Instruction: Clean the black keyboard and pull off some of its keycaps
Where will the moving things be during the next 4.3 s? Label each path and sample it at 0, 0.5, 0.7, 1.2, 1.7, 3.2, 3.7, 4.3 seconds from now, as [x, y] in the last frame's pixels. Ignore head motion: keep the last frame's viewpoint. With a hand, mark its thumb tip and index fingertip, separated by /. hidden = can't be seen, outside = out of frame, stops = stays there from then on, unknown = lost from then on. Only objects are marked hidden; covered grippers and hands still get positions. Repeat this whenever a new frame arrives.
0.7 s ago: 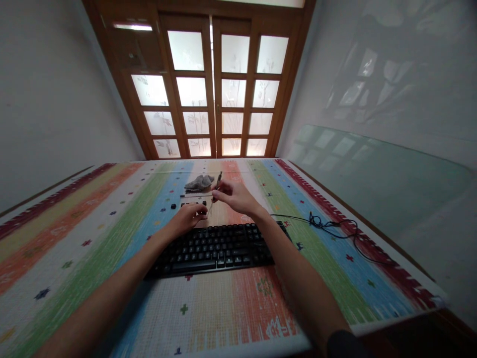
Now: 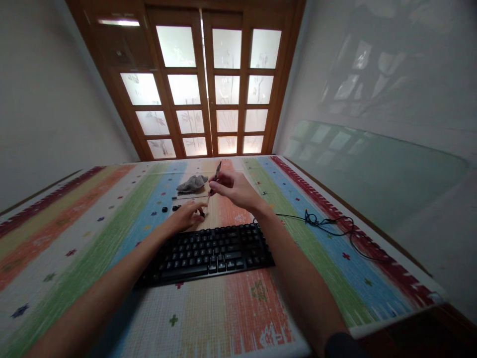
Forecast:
wire keycap puller: [215, 179] [218, 178] [217, 179] [218, 178] [219, 178] [204, 210] [209, 215] [214, 216]
black keycap: [202, 214] [203, 205] [202, 203] [202, 203] [201, 205] stops
left hand: [201, 218]/[208, 210] [201, 208]/[208, 200] [201, 207]/[207, 200] [200, 207]/[205, 200] [197, 208]/[203, 199] [193, 233]/[201, 234] stops
right hand: [207, 185]/[209, 184] [210, 183]/[211, 182] [208, 184]/[211, 184] [211, 184]/[212, 183] [212, 183]/[213, 183] [201, 222]/[200, 216] [206, 225]/[206, 221] [210, 225]/[211, 224]

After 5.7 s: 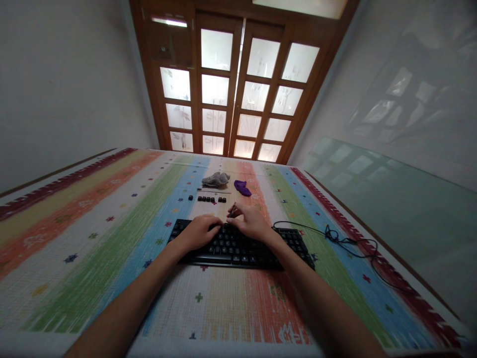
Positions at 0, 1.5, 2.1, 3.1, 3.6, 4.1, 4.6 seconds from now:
wire keycap puller: [232, 212] [226, 204] [238, 196] [241, 197] [244, 195] [245, 194] [257, 186]
black keycap: hidden [226, 222] [237, 217] [238, 223] [232, 215] [227, 205] [231, 207]
left hand: [219, 227]/[224, 229] [219, 228]/[224, 229] [238, 224]/[238, 209] [235, 227]/[235, 217] [232, 221]/[232, 210] [230, 210]/[227, 203] [229, 211]/[232, 211]
right hand: [228, 221]/[228, 216] [225, 208]/[225, 208] [236, 205]/[233, 202] [237, 206]/[234, 205] [244, 201]/[237, 199] [241, 199]/[239, 197] [252, 192]/[250, 190]

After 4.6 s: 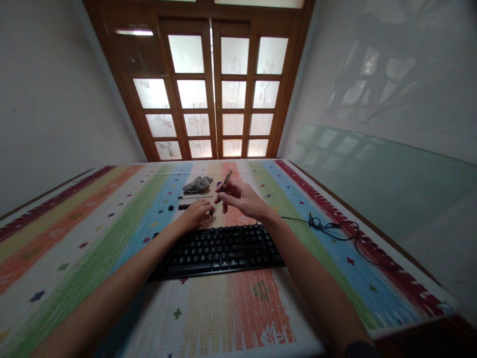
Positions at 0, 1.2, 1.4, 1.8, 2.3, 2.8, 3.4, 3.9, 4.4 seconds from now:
wire keycap puller: [223, 188] [227, 184] [227, 184] [226, 184] [220, 198] [216, 206] [225, 215] stops
left hand: [210, 216]/[214, 216] [210, 207]/[212, 206] [209, 207]/[212, 206] [209, 208]/[212, 204] [197, 204]/[202, 200] [205, 233]/[208, 235] [207, 240]/[209, 238] [210, 245]/[209, 238] [212, 247]/[208, 239]
right hand: [216, 196]/[217, 194] [220, 194]/[221, 191] [220, 194]/[221, 191] [218, 196]/[220, 193] [215, 209]/[215, 204] [213, 216]/[212, 211] [222, 224]/[220, 221] [220, 225]/[220, 221] [218, 228]/[216, 224]

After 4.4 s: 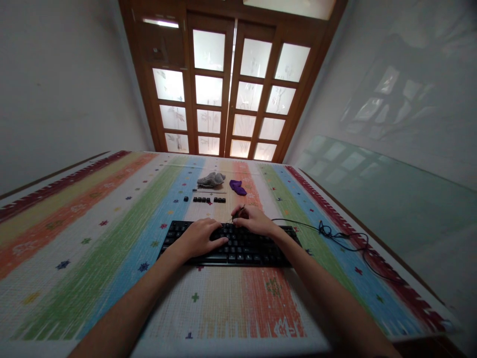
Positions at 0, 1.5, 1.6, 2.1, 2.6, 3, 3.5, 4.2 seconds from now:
wire keycap puller: [239, 212] [231, 206] [231, 206] [231, 205] [233, 201] [232, 200] [236, 199] [245, 196]
black keycap: hidden hidden hidden [228, 224] [228, 220] [228, 220] [233, 221] [235, 212]
left hand: [228, 240]/[223, 232] [226, 241]/[223, 230] [226, 241]/[223, 230] [226, 240]/[223, 230] [226, 236]/[223, 229] [225, 226]/[223, 207] [232, 228]/[231, 206] [235, 216]/[235, 208]
right hand: [235, 222]/[233, 219] [226, 213]/[227, 213] [226, 213]/[227, 213] [226, 212]/[227, 213] [228, 207]/[229, 209] [228, 206]/[229, 207] [231, 208]/[229, 209] [239, 202]/[240, 204]

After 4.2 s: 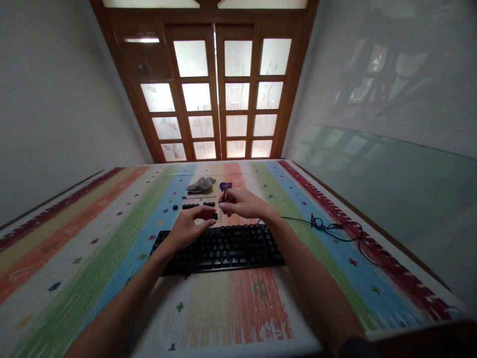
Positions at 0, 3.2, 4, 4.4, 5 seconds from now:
wire keycap puller: [224, 199] [230, 193] [226, 206] [229, 207] [230, 212]
black keycap: [215, 217] [216, 203] stops
left hand: [216, 220]/[217, 212] [212, 203]/[218, 193] [221, 238]/[222, 237] [221, 237]/[221, 237] [218, 241]/[220, 232]
right hand: [219, 207]/[220, 208] [223, 203]/[224, 204] [220, 216]/[224, 215] [223, 218]/[226, 217] [222, 216]/[226, 224]

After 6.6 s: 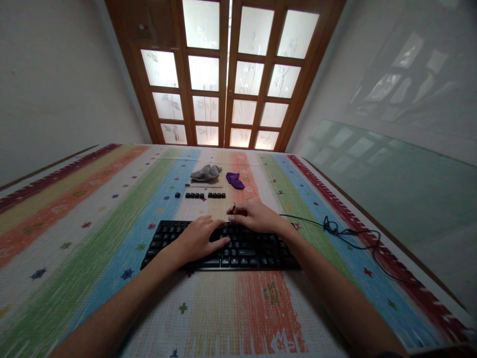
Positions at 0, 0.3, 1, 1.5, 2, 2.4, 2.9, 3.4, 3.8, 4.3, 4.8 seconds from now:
right hand: [229, 218]/[226, 219] [229, 216]/[229, 218] [228, 219]/[230, 223] [230, 212]/[231, 217] [230, 220]/[229, 221] [230, 214]/[230, 216] [230, 211]/[233, 215] [227, 214]/[230, 214] [227, 207]/[230, 212] stops

